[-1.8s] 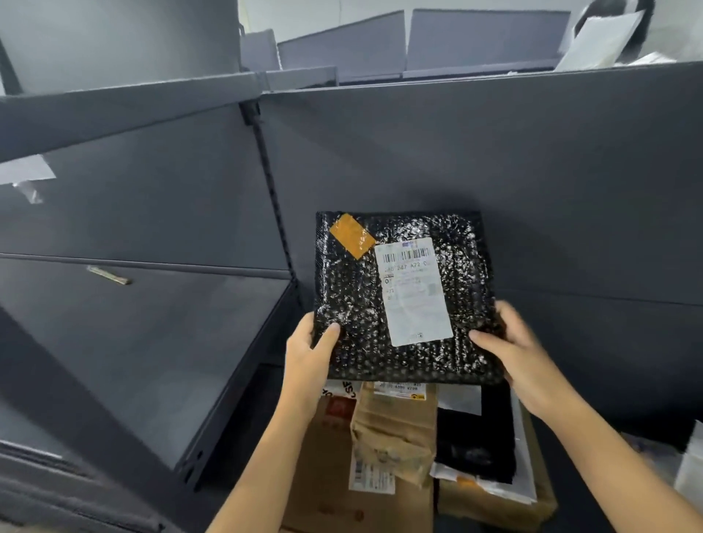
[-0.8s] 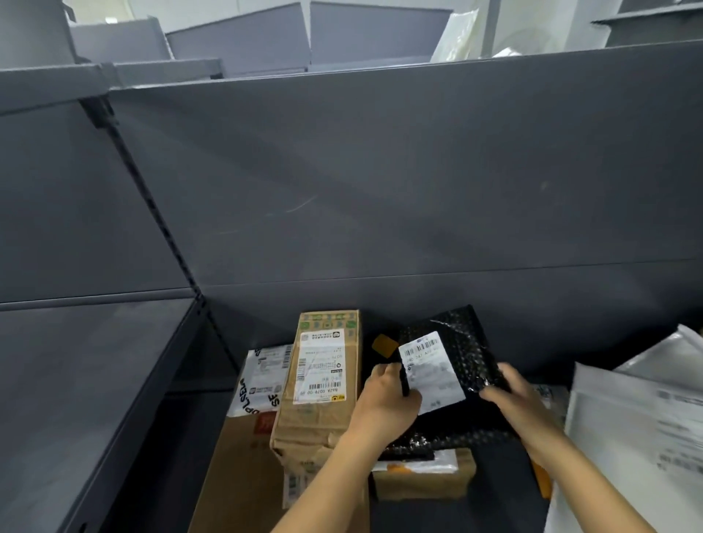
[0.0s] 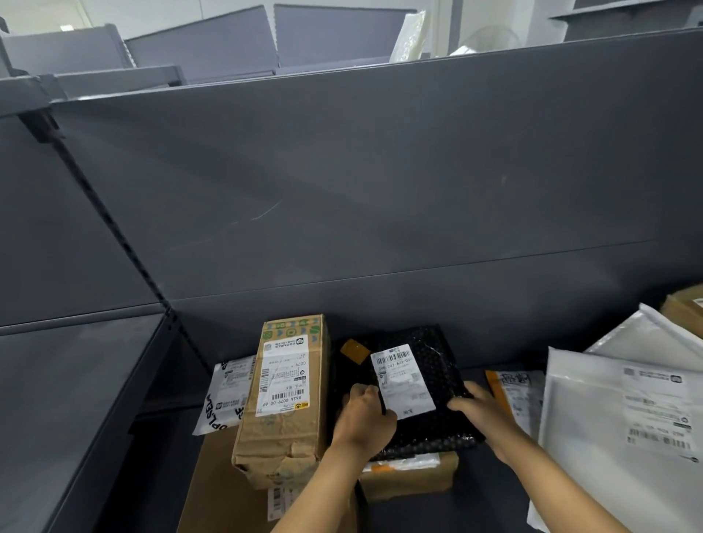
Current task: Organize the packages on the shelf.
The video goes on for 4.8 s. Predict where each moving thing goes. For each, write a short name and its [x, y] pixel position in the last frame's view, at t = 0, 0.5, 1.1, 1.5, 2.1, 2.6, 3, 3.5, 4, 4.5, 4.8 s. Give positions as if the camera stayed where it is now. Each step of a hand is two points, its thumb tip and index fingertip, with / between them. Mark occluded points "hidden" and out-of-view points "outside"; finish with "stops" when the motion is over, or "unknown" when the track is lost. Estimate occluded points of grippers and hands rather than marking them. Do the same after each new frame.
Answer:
large white padded mailer marked 8707: [628, 445] [628, 445] outside [687, 479] [696, 385] [655, 313] [693, 376] [597, 334] [486, 387] [425, 412] [412, 414]
left hand: [388, 409]/[381, 390] [516, 379]/[488, 337] [694, 461]/[655, 410] [647, 448]/[613, 403] [576, 379]/[578, 362] [606, 401]/[591, 376] [473, 306]/[452, 284] [483, 325]/[480, 315] [419, 383]/[394, 361] [391, 402]/[356, 369] [380, 405]/[347, 371]
right hand: [447, 405]/[444, 392] [543, 398]/[559, 371] outside outside outside outside outside outside [555, 388]/[540, 369] [468, 397]/[460, 386] [453, 396]/[451, 390]

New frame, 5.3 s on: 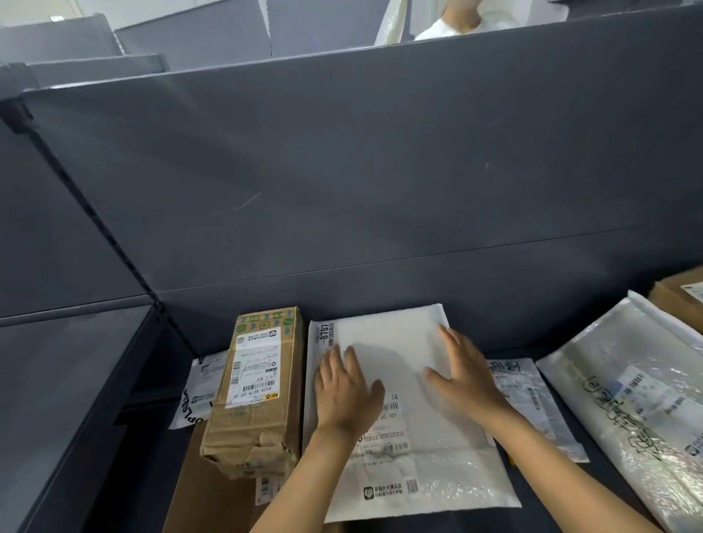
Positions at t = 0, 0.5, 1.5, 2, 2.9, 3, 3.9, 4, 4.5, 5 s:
small orange-striped mailer: [533, 407] [533, 407] [534, 403] [563, 366] [483, 304] [466, 297] [388, 315] [428, 319] outside outside
left hand: [376, 373]/[346, 339] [512, 358]/[486, 318] [538, 436]/[500, 433] [528, 391]/[537, 388] [445, 301]/[458, 300] [425, 290]/[440, 290] [360, 305]/[370, 301] [397, 308]/[410, 304] outside outside
right hand: [423, 366]/[439, 319] [533, 377]/[544, 340] [562, 448]/[566, 444] [582, 430]/[586, 405] [524, 362]/[526, 337] [504, 356]/[504, 335] [423, 348]/[414, 332] [460, 354]/[457, 341] outside outside

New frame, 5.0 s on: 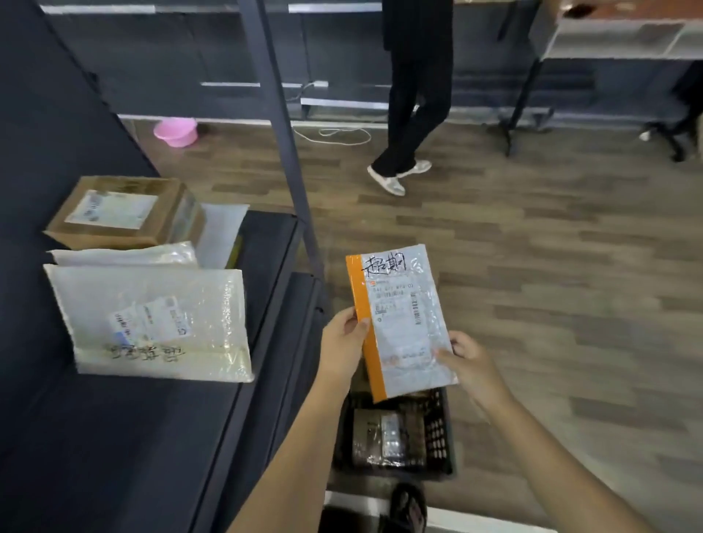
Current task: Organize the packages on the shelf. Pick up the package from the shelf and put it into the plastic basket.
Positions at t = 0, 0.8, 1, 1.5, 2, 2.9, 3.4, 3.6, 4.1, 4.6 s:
small orange-striped mailer: [401, 322] [396, 435] [392, 443] [390, 443] [377, 435] stops
glossy bubble mailer with handwriting: [154, 322] [154, 322] [154, 322] [154, 322] [154, 322] [154, 322] [159, 332] [148, 348] [140, 357] [40, 317]
left hand: [366, 317]/[373, 309] [372, 428]/[363, 421] [367, 437]/[361, 428] [364, 435]/[363, 429] [352, 388]/[351, 386] [118, 461]/[110, 439] [51, 465]/[49, 437] [25, 467]/[37, 442] outside/[10, 451] outside
right hand: [433, 353]/[432, 346] [417, 416]/[410, 412] [409, 425]/[403, 420] [408, 430]/[402, 420] [376, 383]/[377, 370] [237, 363]/[258, 319] [195, 347]/[225, 324] [185, 348]/[229, 330] [165, 368]/[183, 357] [118, 279]/[114, 268]

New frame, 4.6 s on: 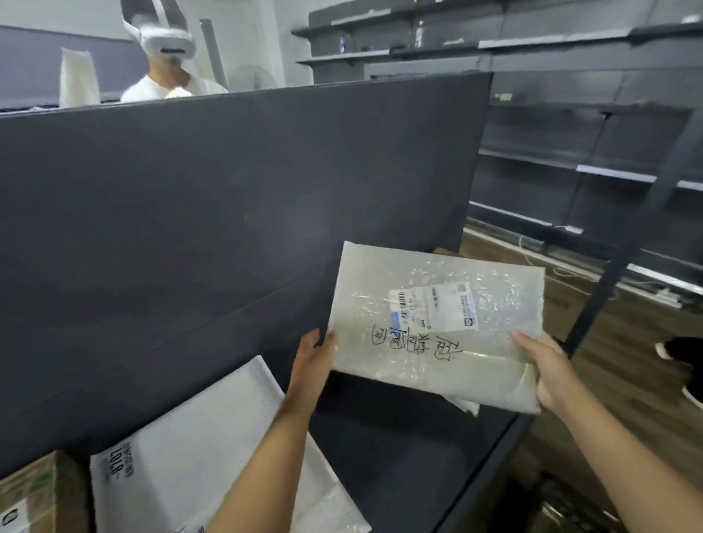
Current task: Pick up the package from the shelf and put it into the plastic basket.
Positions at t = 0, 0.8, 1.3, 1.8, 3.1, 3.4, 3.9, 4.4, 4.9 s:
glossy bubble mailer with handwriting: [437, 326] [381, 301] [336, 285] [359, 278] [348, 284] [373, 283] [450, 305] [667, 454] outside
left hand: [336, 329]/[329, 335] [325, 270]/[298, 234] [276, 261]/[271, 253] [243, 298]/[256, 291] [291, 309]/[247, 293] [312, 309]/[270, 297] [376, 291]/[364, 264] [564, 408]/[549, 365] outside/[570, 518]
right hand: [508, 331]/[508, 323] [407, 240]/[394, 231] [426, 226]/[454, 189] [438, 287]/[433, 273] [418, 262]/[429, 222] [443, 266]/[454, 225] [522, 314]/[545, 291] outside outside

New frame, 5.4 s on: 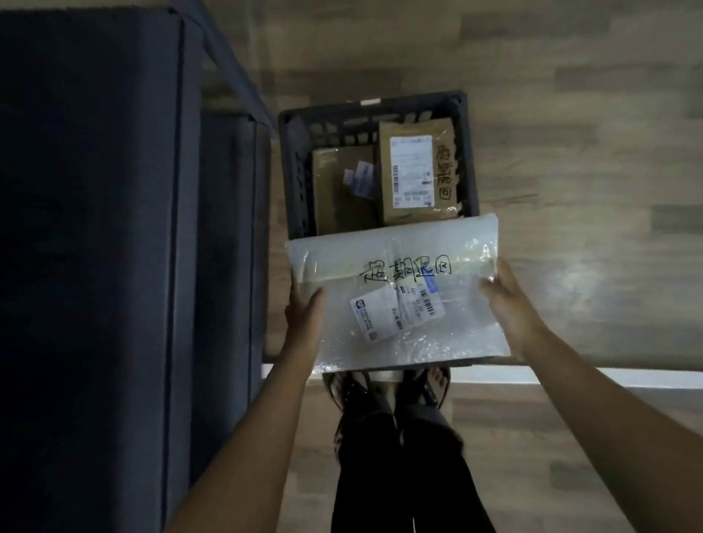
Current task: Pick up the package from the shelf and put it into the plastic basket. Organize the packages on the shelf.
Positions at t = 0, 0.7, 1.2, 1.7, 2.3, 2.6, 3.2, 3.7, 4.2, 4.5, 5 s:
glossy bubble mailer with handwriting: [400, 295] [384, 275] [384, 287] [381, 286] [100, 473] [100, 473] hidden hidden hidden hidden hidden
left hand: [323, 285]/[304, 275] [345, 291]/[310, 279] [337, 292]/[320, 280] [341, 290]/[323, 285] [188, 240]/[207, 195] unknown
right hand: [478, 276]/[491, 253] [440, 285]/[451, 263] [435, 287]/[443, 279] [438, 295]/[445, 280] [285, 223]/[268, 181] unknown

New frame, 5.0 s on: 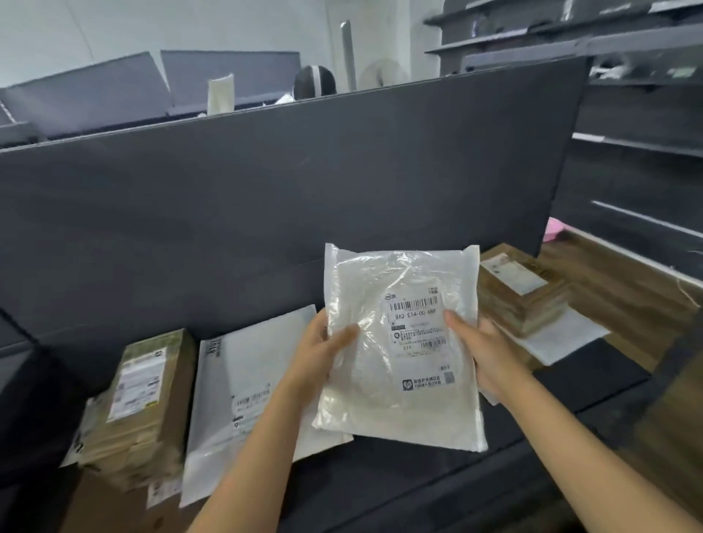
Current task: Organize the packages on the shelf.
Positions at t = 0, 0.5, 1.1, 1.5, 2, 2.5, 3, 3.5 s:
small glossy white mailer: [402, 346] [345, 306] [320, 318] [316, 310] [264, 331] [242, 375] stops
left hand: [360, 326]/[359, 309] [302, 297]/[296, 281] [261, 292]/[277, 296] [290, 287]/[293, 249] [208, 317]/[206, 298] [223, 375]/[217, 351] [242, 350]/[228, 333] [403, 323]/[389, 305]
right hand: [443, 310]/[438, 303] [395, 278]/[391, 274] [362, 277]/[360, 286] [344, 296]/[339, 298] [310, 290]/[314, 276] [274, 364]/[279, 342] [277, 342]/[283, 326] [456, 338]/[453, 319]

